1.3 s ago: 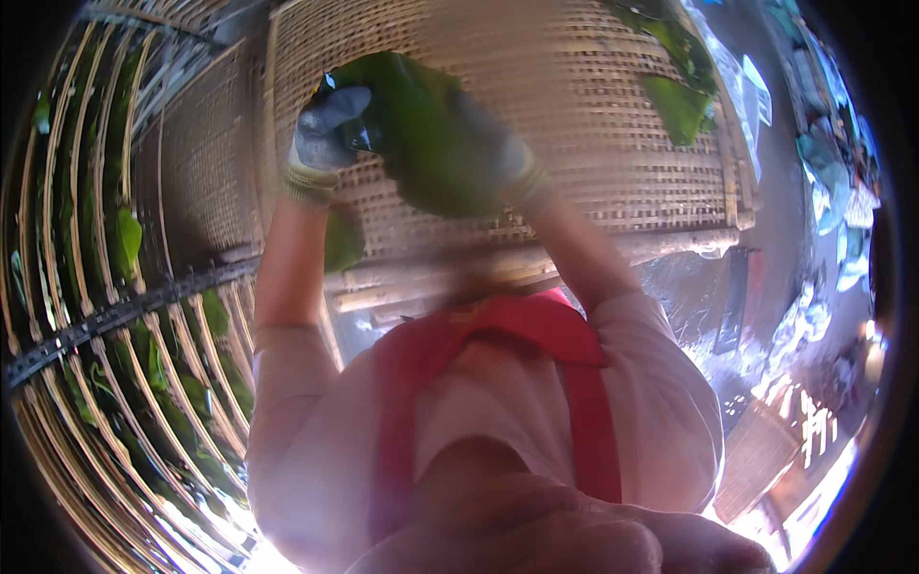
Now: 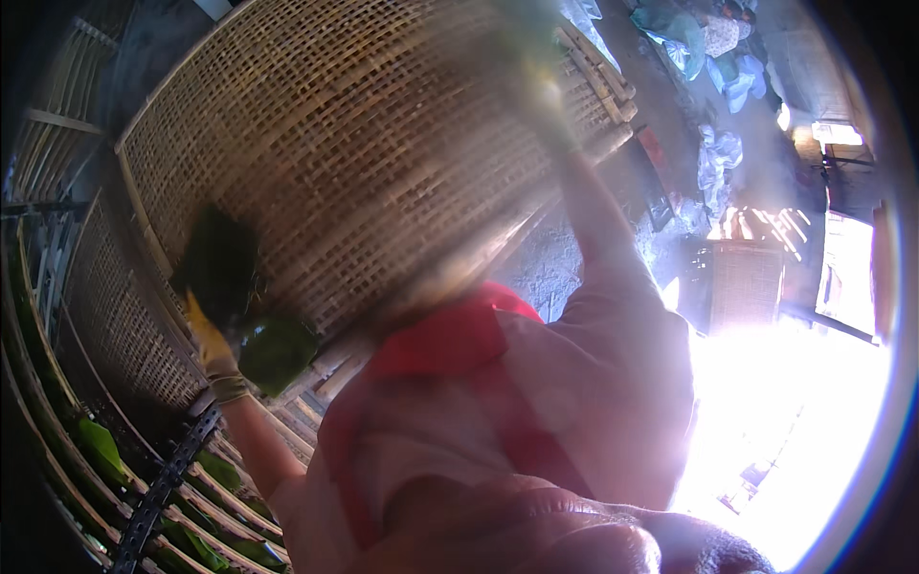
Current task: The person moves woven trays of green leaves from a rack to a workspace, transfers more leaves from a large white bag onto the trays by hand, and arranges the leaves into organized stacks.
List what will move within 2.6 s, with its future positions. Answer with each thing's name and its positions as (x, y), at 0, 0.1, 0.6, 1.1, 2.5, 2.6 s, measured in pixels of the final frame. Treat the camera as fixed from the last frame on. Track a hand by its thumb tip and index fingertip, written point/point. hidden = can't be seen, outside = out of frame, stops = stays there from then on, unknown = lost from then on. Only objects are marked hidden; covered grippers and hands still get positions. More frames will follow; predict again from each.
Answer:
glossy green leaf: (523, 29) (532, 35) (502, 59) (390, 210) (323, 312) (324, 310)
left hand: (216, 308)/(197, 280) (239, 280)/(223, 252) (434, 112)/(454, 110) (330, 220)/(338, 195) (298, 322)/(271, 303) (300, 320)/(274, 301)
right hand: (510, 80)/(519, 51) (542, 74)/(547, 52) (510, 78)/(494, 58) (448, 174)/(429, 168) (413, 258)/(394, 231) (409, 258)/(387, 228)

